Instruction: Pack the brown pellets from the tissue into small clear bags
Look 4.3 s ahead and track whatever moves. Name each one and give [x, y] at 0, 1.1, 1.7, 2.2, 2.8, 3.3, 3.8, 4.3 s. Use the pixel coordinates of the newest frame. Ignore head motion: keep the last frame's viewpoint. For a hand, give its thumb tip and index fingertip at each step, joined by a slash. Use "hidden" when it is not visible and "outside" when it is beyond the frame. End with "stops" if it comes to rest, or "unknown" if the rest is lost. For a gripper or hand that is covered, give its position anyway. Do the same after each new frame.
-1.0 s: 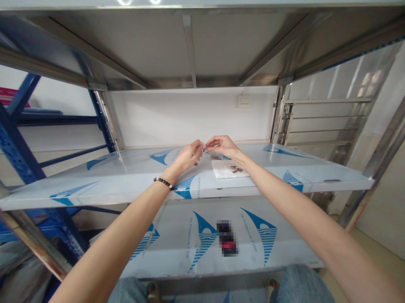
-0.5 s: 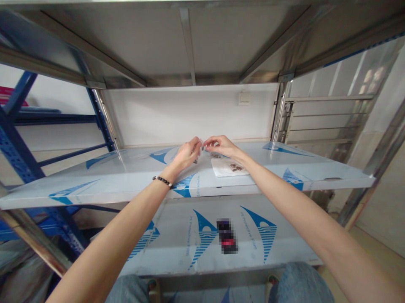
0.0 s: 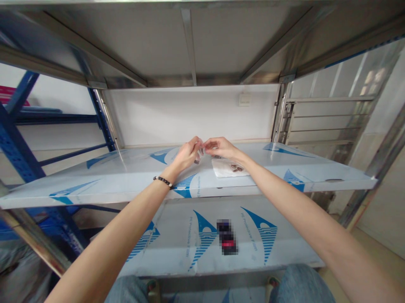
small clear zip bag with pellets: [199, 155] [198, 156] [206, 150] [206, 151] [203, 156] [205, 153] [205, 148] [206, 152]
right hand: [205, 153]/[204, 151] [205, 150]/[208, 151] [208, 142]/[209, 143] [219, 139]/[216, 131] [223, 144]/[219, 136] [218, 147]/[213, 145] [207, 140]/[210, 145] [208, 141]/[210, 145]

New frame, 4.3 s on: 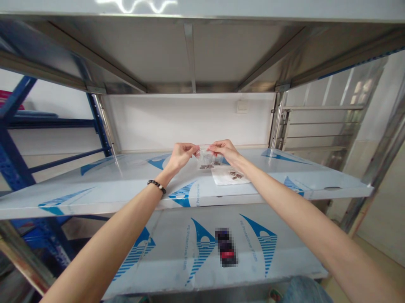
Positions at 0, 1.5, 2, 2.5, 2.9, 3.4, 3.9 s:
small clear zip bag with pellets: [205, 159] [205, 161] [205, 163] [205, 164] [205, 161] [207, 161] [212, 149]
left hand: [199, 146]/[199, 155] [202, 150]/[202, 155] [205, 152]/[203, 157] [205, 154]/[204, 158] [207, 150]/[206, 153] [208, 150]/[204, 155] [212, 138]/[201, 141]
right hand: [207, 148]/[210, 152] [207, 146]/[209, 152] [204, 153]/[207, 156] [205, 154]/[207, 157] [204, 149]/[208, 153] [204, 152]/[211, 153] [211, 140]/[221, 134]

